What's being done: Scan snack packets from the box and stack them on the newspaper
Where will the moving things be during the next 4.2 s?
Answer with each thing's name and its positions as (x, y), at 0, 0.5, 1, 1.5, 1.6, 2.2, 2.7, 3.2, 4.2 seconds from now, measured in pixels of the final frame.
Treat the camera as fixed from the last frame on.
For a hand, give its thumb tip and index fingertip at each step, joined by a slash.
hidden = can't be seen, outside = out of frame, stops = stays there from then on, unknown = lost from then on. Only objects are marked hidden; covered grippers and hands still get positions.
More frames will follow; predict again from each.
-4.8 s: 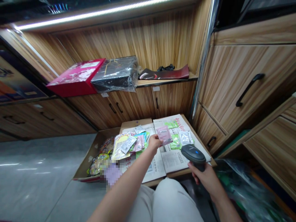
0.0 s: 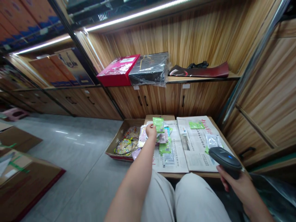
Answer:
black handheld barcode scanner: (226, 162) (222, 162) (220, 162) (221, 162) (223, 162) (230, 161) (231, 160) (234, 159) (230, 163)
green snack packet: (158, 125) (141, 130) (146, 132) stops
green snack packet: (197, 125) (197, 125) (197, 125) (197, 125) (197, 125) (197, 125) (197, 121) (187, 129) (188, 136)
left hand: (155, 127)/(155, 125) (135, 132)/(137, 130) (146, 135)/(144, 136) (156, 131)/(152, 126) (163, 130)/(160, 124) (191, 127)/(192, 124) (193, 126)/(192, 120) (186, 126)/(183, 124) (186, 131)/(183, 129)
right hand: (214, 166)/(220, 173) (211, 167)/(216, 175) (210, 168)/(216, 175) (211, 166)/(216, 173) (212, 166)/(216, 173) (221, 162)/(222, 172) (222, 160)/(223, 169) (225, 163)/(227, 170) (220, 167)/(226, 176)

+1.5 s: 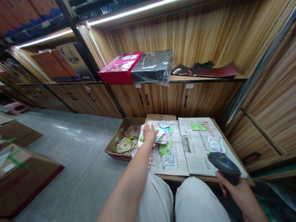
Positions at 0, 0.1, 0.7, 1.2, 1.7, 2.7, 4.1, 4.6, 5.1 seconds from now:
black handheld barcode scanner: (225, 167) (227, 168) (234, 166) (236, 165) (240, 165) (236, 169) (233, 169) (233, 169) (247, 172)
green snack packet: (198, 126) (198, 126) (198, 126) (199, 123) (189, 131) (190, 137) (148, 133) stops
left hand: (157, 131)/(153, 125) (164, 130)/(161, 124) (193, 128)/(194, 126) (195, 128)/(195, 121) (189, 127)/(186, 125) (188, 132)/(185, 130) (148, 137)/(144, 134) (146, 136)/(145, 131) (188, 140)/(191, 137)
right hand: (214, 171)/(219, 178) (215, 171)/(219, 178) (224, 167)/(225, 177) (226, 165)/(226, 174) (230, 169)/(231, 176) (224, 173)/(230, 183) (221, 172)/(225, 180) (220, 172)/(225, 180) (235, 173)/(237, 180)

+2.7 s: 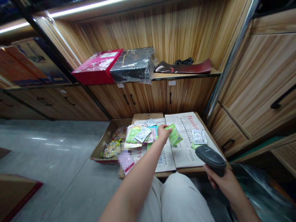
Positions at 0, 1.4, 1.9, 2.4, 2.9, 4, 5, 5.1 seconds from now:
black handheld barcode scanner: (212, 159) (210, 160) (210, 159) (222, 161) (222, 161) (207, 164) (203, 163) (203, 163)
green snack packet: (174, 134) (133, 135) stops
silver snack packet: (199, 136) (199, 136) (199, 136) (199, 136) (200, 134) (176, 133) (182, 135) (182, 135)
left hand: (172, 130)/(169, 128) (134, 139)/(130, 137) (132, 138)/(131, 133) (173, 138)/(175, 134) (203, 139)/(193, 129) (173, 131)/(173, 130) (178, 134)/(179, 132) (178, 133)/(179, 132)
right hand: (202, 165)/(208, 173) (200, 165)/(205, 171) (200, 164)/(205, 171) (212, 163)/(215, 169) (214, 162)/(216, 168) (201, 171)/(203, 170) (197, 171)/(200, 170) (197, 171)/(200, 169)

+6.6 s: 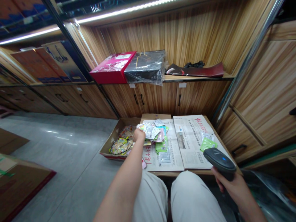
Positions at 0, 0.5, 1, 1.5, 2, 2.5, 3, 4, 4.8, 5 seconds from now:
black handheld barcode scanner: (221, 162) (222, 162) (234, 165) (241, 169) (229, 164) (221, 162) (223, 163) (220, 165) (220, 164) (229, 164)
green snack packet: (208, 145) (208, 145) (208, 145) (209, 143) (194, 134) (188, 132) (186, 130) (150, 132) stops
left hand: (144, 134)/(144, 132) (147, 132)/(146, 131) (192, 142)/(193, 141) (209, 150)/(199, 137) (194, 140)/(191, 137) (190, 138)/(186, 136) (188, 136)/(185, 134) (146, 132)/(144, 131) (155, 125)/(155, 122) (176, 130)/(177, 128)
right hand: (210, 168)/(216, 178) (211, 168)/(218, 178) (225, 168)/(227, 172) (230, 168)/(230, 172) (220, 168)/(222, 173) (211, 166)/(220, 179) (212, 167)/(218, 178) (208, 169)/(217, 182) (211, 167)/(215, 177) (217, 165)/(220, 175)

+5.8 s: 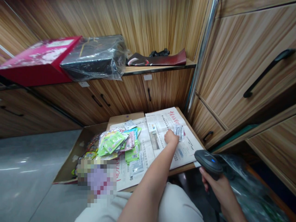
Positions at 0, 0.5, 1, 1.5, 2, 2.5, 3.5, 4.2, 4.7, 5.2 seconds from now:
black handheld barcode scanner: (209, 164) (194, 164) (189, 166) (184, 168) (190, 168) (192, 170) (197, 168) (198, 157) (189, 161) (190, 162)
silver snack packet: (178, 132) (150, 135) (154, 138) (155, 138) (136, 147) (131, 164) (137, 163) (131, 164) stops
left hand: (179, 137)/(174, 134) (149, 137)/(147, 133) (152, 140)/(152, 135) (154, 139)/(153, 136) (134, 154)/(129, 148) (124, 169)/(124, 166) (135, 174)/(135, 165) (118, 140)/(121, 137) (115, 148)/(111, 141) (116, 151)/(111, 141)
right hand: (198, 168)/(202, 175) (184, 173)/(187, 177) unknown

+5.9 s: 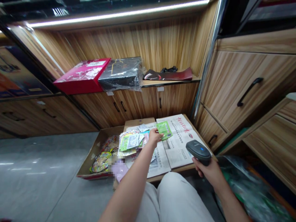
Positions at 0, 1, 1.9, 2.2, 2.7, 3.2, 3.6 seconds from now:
black handheld barcode scanner: (199, 152) (211, 151) (208, 152) (205, 153) (201, 153) (199, 154) (200, 156)
silver snack packet: (133, 141) (133, 141) (133, 141) (136, 139) (134, 139) (167, 132) (173, 132)
green snack packet: (164, 130) (177, 137) (181, 140) stops
left hand: (166, 134)/(163, 132) (176, 140)/(174, 137) (164, 136)/(165, 134) (137, 139)/(129, 136) (133, 144)/(128, 139) (165, 134)/(165, 133) (172, 133)/(171, 131)
right hand: (192, 157)/(195, 162) (202, 154)/(204, 160) (198, 157)/(202, 162) (195, 157)/(199, 162) (192, 158)/(196, 162) (192, 161)/(196, 165) (194, 162)/(199, 166)

